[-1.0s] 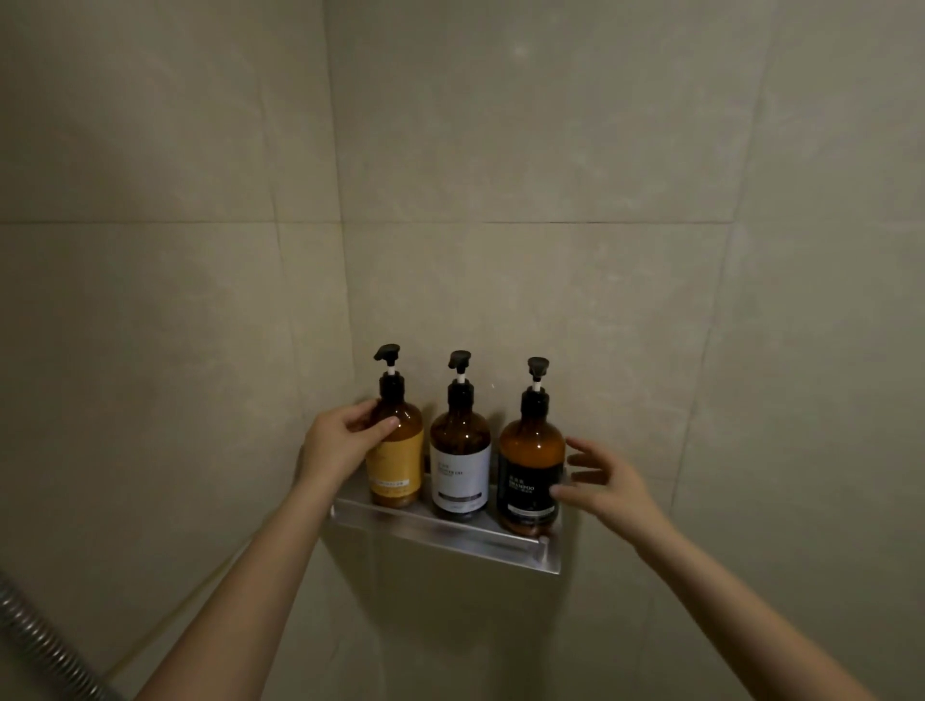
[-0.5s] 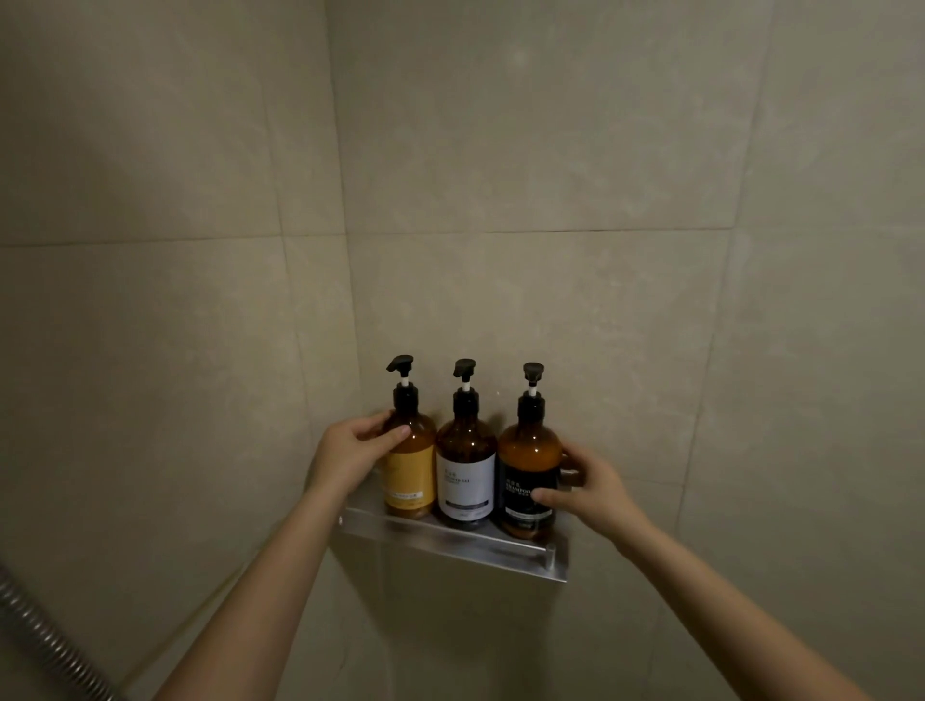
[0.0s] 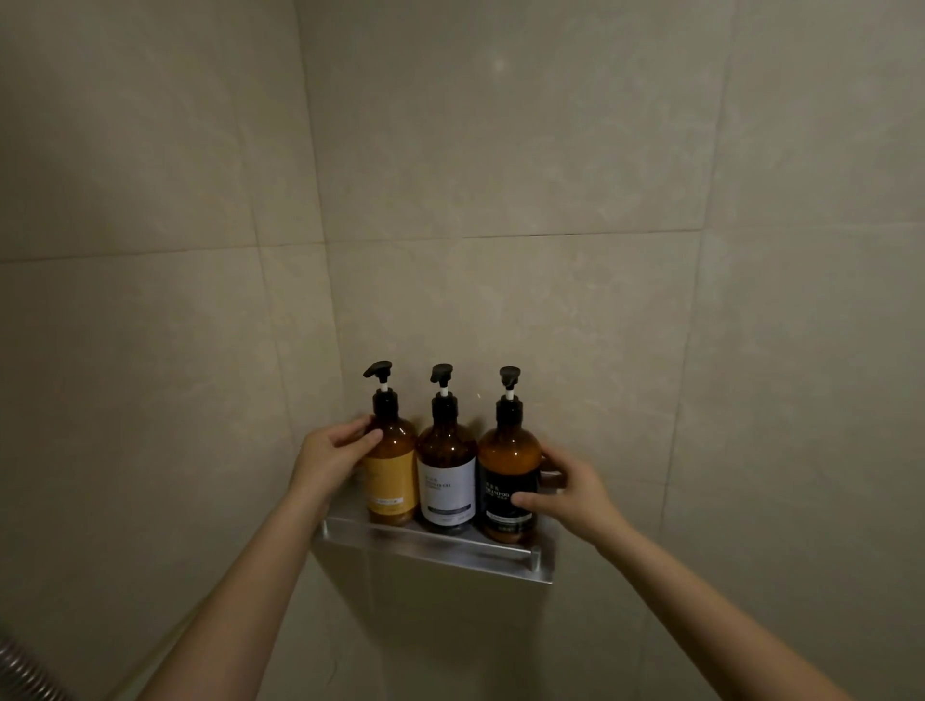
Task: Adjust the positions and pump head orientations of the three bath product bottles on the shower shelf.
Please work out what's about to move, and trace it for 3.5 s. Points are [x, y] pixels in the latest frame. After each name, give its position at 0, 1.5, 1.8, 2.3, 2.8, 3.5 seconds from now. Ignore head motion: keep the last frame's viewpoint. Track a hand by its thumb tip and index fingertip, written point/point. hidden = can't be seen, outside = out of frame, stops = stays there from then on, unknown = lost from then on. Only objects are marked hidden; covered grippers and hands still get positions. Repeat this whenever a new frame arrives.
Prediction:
left hand: [379, 436]/[367, 418] [461, 453]/[451, 426] [525, 449]/[496, 406] [399, 416]/[398, 396] [379, 434]/[364, 419] [380, 437]/[363, 420]
right hand: [510, 499]/[521, 439] [439, 341]/[450, 344] [499, 368]/[503, 368] [542, 373]/[534, 383] [517, 479]/[529, 440] [519, 479]/[526, 438]

